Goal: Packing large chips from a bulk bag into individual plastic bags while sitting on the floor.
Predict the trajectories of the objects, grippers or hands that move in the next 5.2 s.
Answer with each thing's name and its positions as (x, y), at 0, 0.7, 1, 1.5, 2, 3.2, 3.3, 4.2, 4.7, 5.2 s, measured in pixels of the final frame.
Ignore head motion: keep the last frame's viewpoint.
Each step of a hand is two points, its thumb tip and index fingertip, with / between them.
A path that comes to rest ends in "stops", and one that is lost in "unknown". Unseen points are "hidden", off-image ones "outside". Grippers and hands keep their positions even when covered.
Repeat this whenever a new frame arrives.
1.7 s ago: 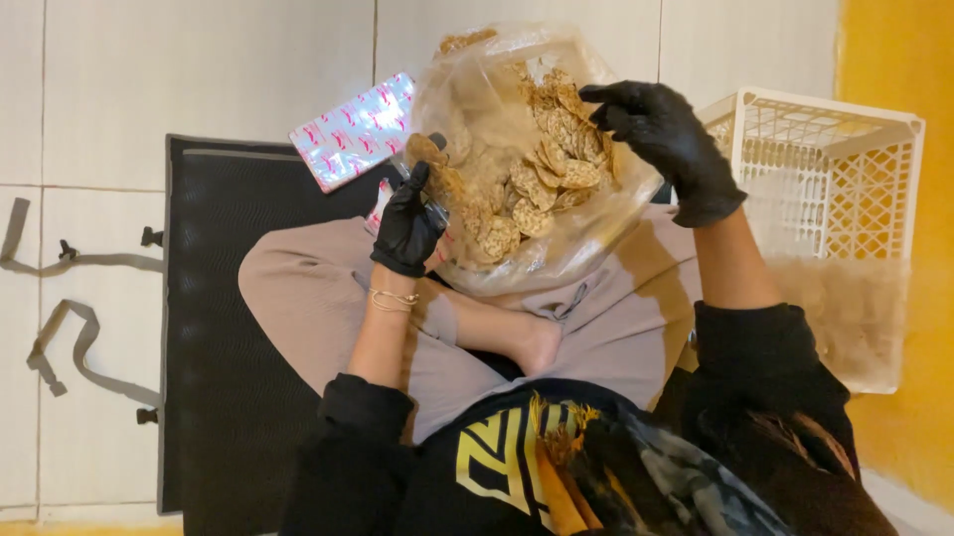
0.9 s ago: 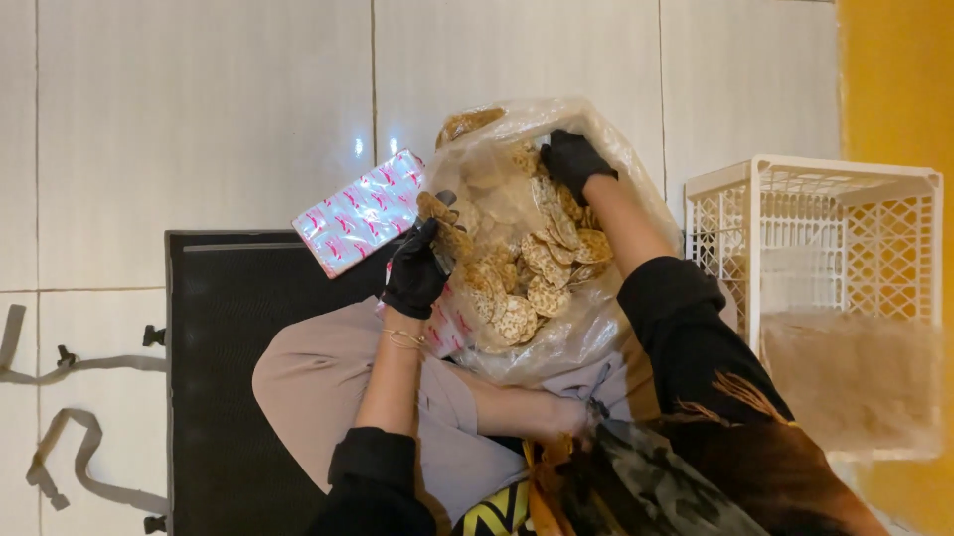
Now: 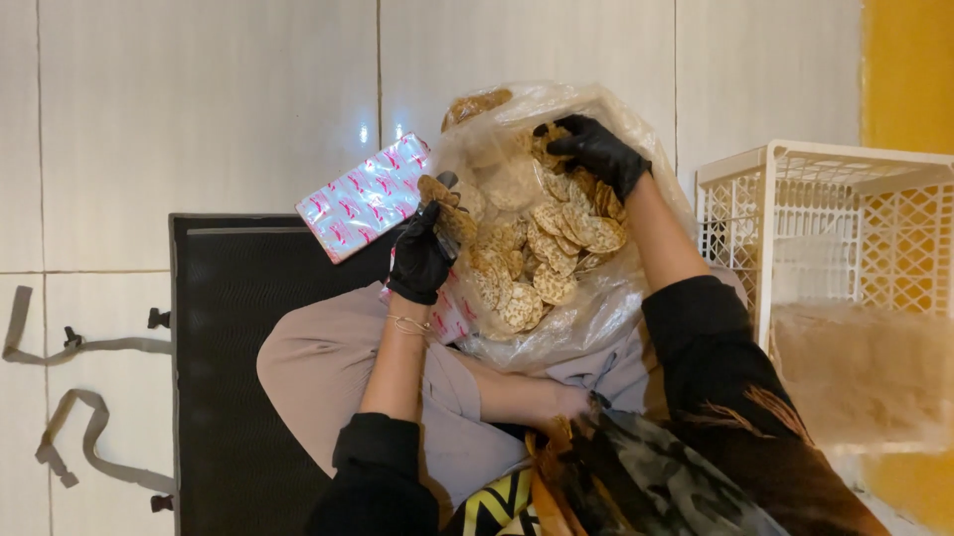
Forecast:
small clear plastic bag of chips: (480, 201) (492, 196) (496, 197) (494, 221) (498, 218) (493, 230) (493, 232) (541, 223) (523, 212) (487, 175)
round speckled chip: (550, 144) (580, 176) (587, 189) (576, 200) (584, 193) hidden hidden hidden hidden hidden
left hand: (435, 203)/(446, 186) (447, 210)/(444, 189) (456, 210)/(448, 190) (453, 226)/(464, 196) (451, 226)/(465, 196) (448, 227)/(466, 208) (447, 233)/(465, 216) (490, 255)/(486, 210) (485, 213)/(487, 203) (463, 211)/(464, 197)
right hand: (539, 155)/(542, 127) (576, 181)/(571, 150) (573, 206)/(571, 153) (564, 219)/(540, 169) (591, 192)/(567, 165) (513, 247)/(511, 229) (516, 239)/(513, 225) (600, 216)/(591, 188) (557, 191)/(555, 193) (563, 140)/(544, 152)

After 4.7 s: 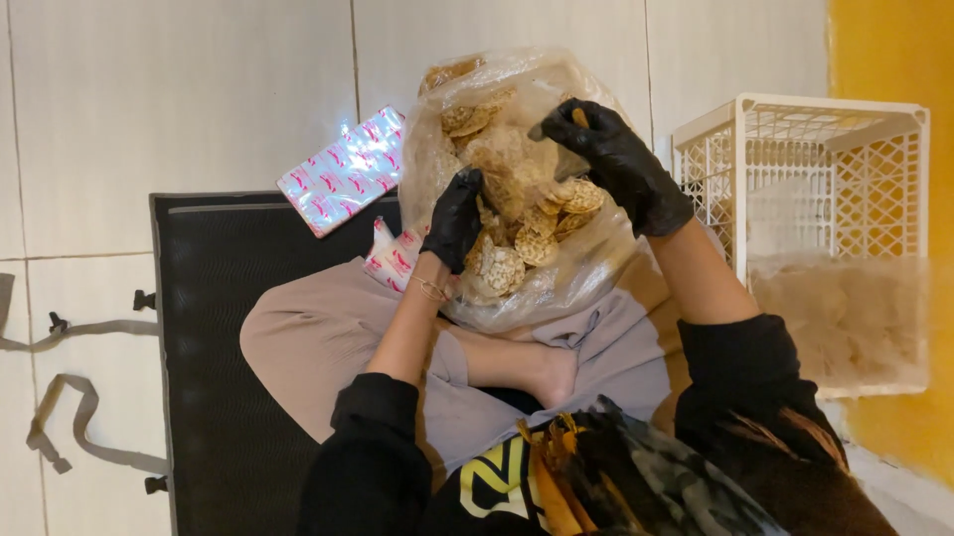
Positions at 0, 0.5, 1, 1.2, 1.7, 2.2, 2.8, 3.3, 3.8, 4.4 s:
small clear plastic bag of chips: (510, 167) (474, 140) (489, 163) (493, 162) (497, 157) (504, 148) (516, 160) (508, 172) (519, 173) (540, 175)
round speckled chip: hidden hidden hidden hidden hidden (601, 101) (585, 137) hidden hidden hidden
left hand: (474, 178)/(476, 169) (452, 176)/(452, 163) (449, 191)/(447, 169) (454, 190)/(454, 168) (457, 189)/(452, 170) (464, 181)/(447, 162) (484, 170)/(466, 155) (534, 173)/(489, 136) (521, 190)/(499, 145) (530, 175)/(521, 148)
right hand: (540, 125)/(539, 130) (545, 89)/(528, 105) (517, 99)/(509, 93) (517, 95)/(507, 88) (531, 97)/(516, 80) (583, 90)/(567, 80) (557, 138)/(563, 131) (522, 159)/(525, 157) (534, 169)/(538, 170) (566, 167)/(567, 167)

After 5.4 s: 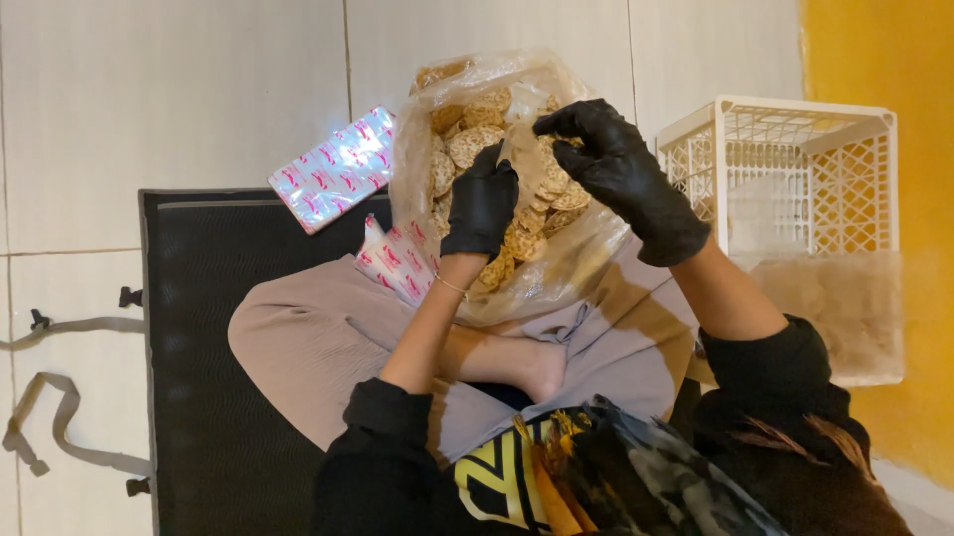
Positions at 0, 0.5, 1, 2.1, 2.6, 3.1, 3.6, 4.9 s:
small clear plastic bag of chips: (517, 161) (504, 169) (473, 154) (438, 145) (457, 148) (476, 158) (458, 142) (464, 173)
round speckled chip: hidden hidden hidden (532, 122) (536, 85) (528, 107) hidden hidden
left hand: (505, 162)/(499, 143) (458, 162)/(473, 140) (438, 164)/(458, 158) (412, 184)/(410, 169) (417, 173)/(431, 155) (439, 177)/(457, 158) (435, 182)/(448, 165) (424, 199)/(427, 169)
right hand: (543, 151)/(539, 122) (518, 147)/(521, 139) (516, 89)/(492, 100) (520, 123)/(535, 110) (522, 84)/(529, 84) (513, 111)/(520, 95) (549, 82)/(531, 67) (584, 114)/(595, 113)

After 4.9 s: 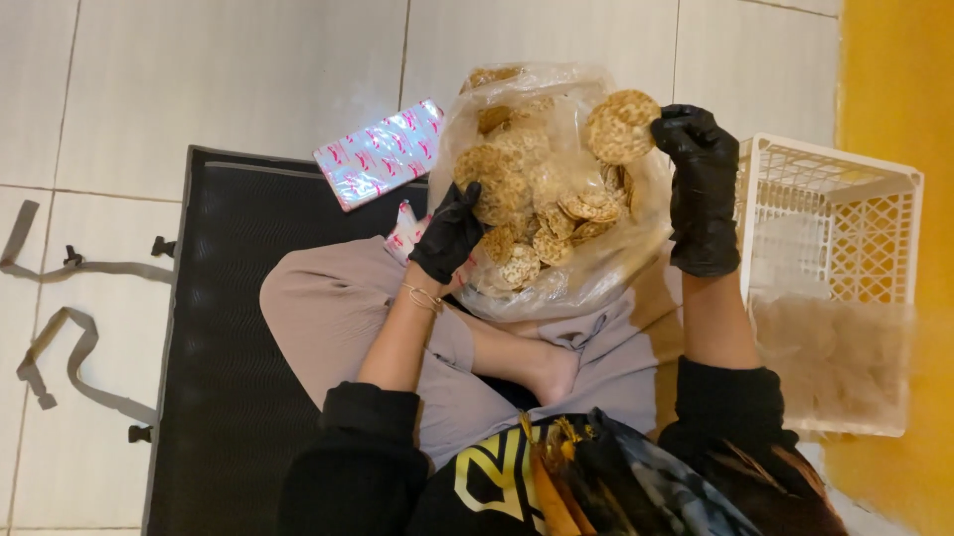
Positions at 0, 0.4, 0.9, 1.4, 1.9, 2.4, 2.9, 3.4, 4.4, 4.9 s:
small clear plastic bag of chips: (514, 171) (529, 181) (527, 184) (526, 190) (530, 198) (529, 192) (532, 186) (522, 185) (497, 166) (507, 171)
large round golden chip: (622, 127) (585, 151) hidden hidden hidden hidden hidden hidden hidden hidden
left hand: (472, 191)/(478, 162) (488, 189)/(476, 169) (484, 193)/(484, 168) (472, 200)/(475, 177) (476, 204)/(479, 181) (483, 201)/(485, 179) (512, 184)/(491, 165) (482, 197)/(483, 178) (446, 186)/(452, 167) (455, 180)/(467, 167)
right hand: (653, 125)/(664, 125) (586, 177)/(590, 171) (562, 176)/(573, 162) (543, 188)/(549, 177) (542, 194)/(552, 181) (545, 187)/(556, 178) (542, 171)/(555, 168) (539, 181)/(539, 168) (590, 188)/(595, 165) (582, 201)/(589, 190)

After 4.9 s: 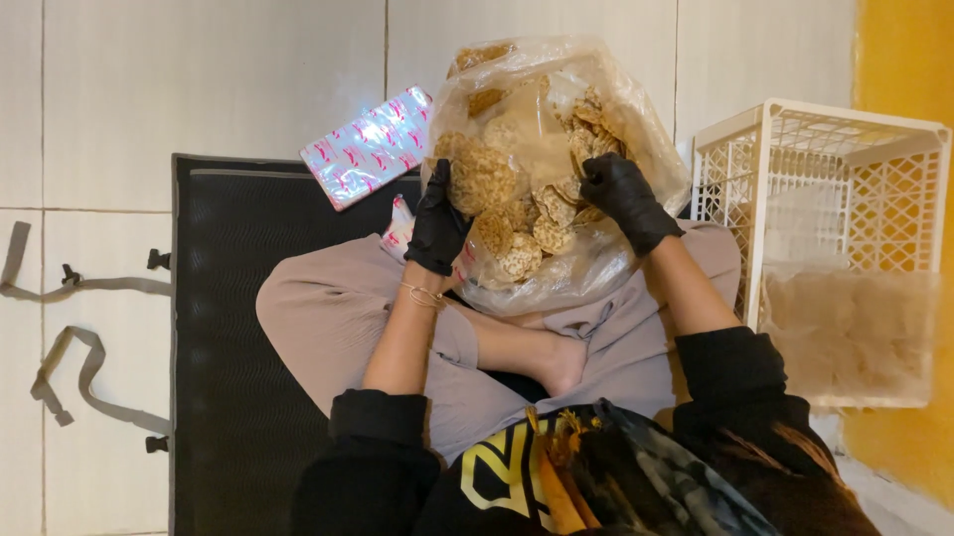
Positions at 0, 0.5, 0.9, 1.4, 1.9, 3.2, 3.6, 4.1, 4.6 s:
small clear plastic bag of chips: (495, 161) (507, 167) (512, 175) (513, 176) (511, 178) (501, 169) (466, 153) stops
round golden chip: (592, 152) (594, 117) (550, 147) hidden hidden hidden hidden hidden hidden
left hand: (441, 174)/(452, 159) (447, 187)/(450, 163) (457, 186)/(458, 164) (466, 185)/(462, 166) (466, 184)/(468, 165) (450, 186)/(455, 162) (429, 160)/(452, 158) stops
right hand: (577, 186)/(584, 173) (633, 112)/(633, 106) (574, 144)/(577, 137) (570, 138)/(571, 129) (549, 132)/(557, 125) (548, 122)/(542, 112) (569, 179)/(561, 152) (582, 167)/(575, 146) (536, 214)/(547, 157)

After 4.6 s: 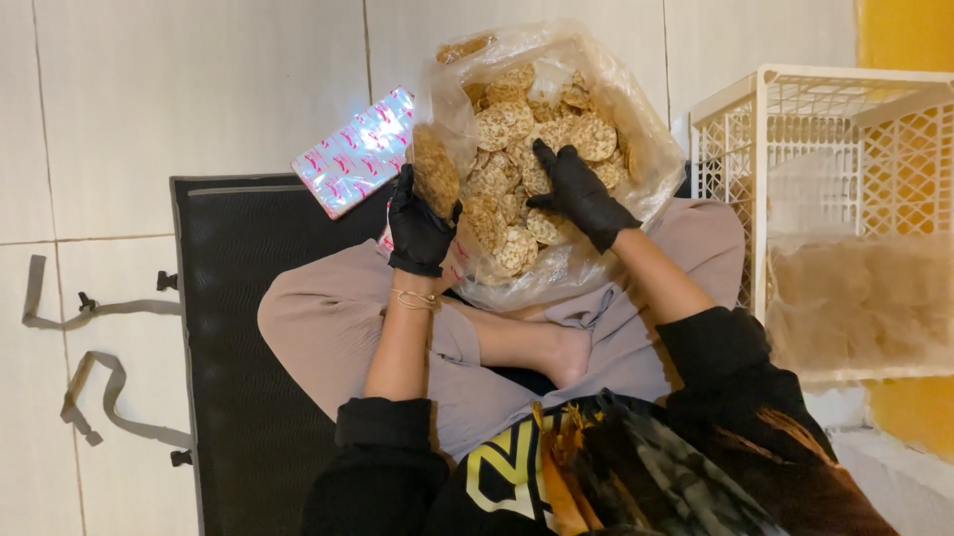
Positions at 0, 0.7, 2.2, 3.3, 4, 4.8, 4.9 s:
small clear plastic bag of chips: (441, 149) (445, 146) (484, 151) (491, 174) (419, 142) (435, 143) (433, 143)
large round speckled chip: (543, 161) (551, 175) (539, 126) hidden hidden hidden hidden
left hand: (410, 161)/(432, 156) (412, 159)/(436, 153) (454, 181)/(449, 154) (464, 172)/(457, 154) (370, 155)/(390, 126) (381, 151)/(394, 129) (386, 153)/(393, 128)
right hand: (528, 203)/(535, 143) (568, 176)/(565, 147) (560, 129)/(561, 104) (516, 172)/(513, 162) (553, 83)/(529, 74) (523, 108)/(520, 92) (510, 105)/(509, 90)

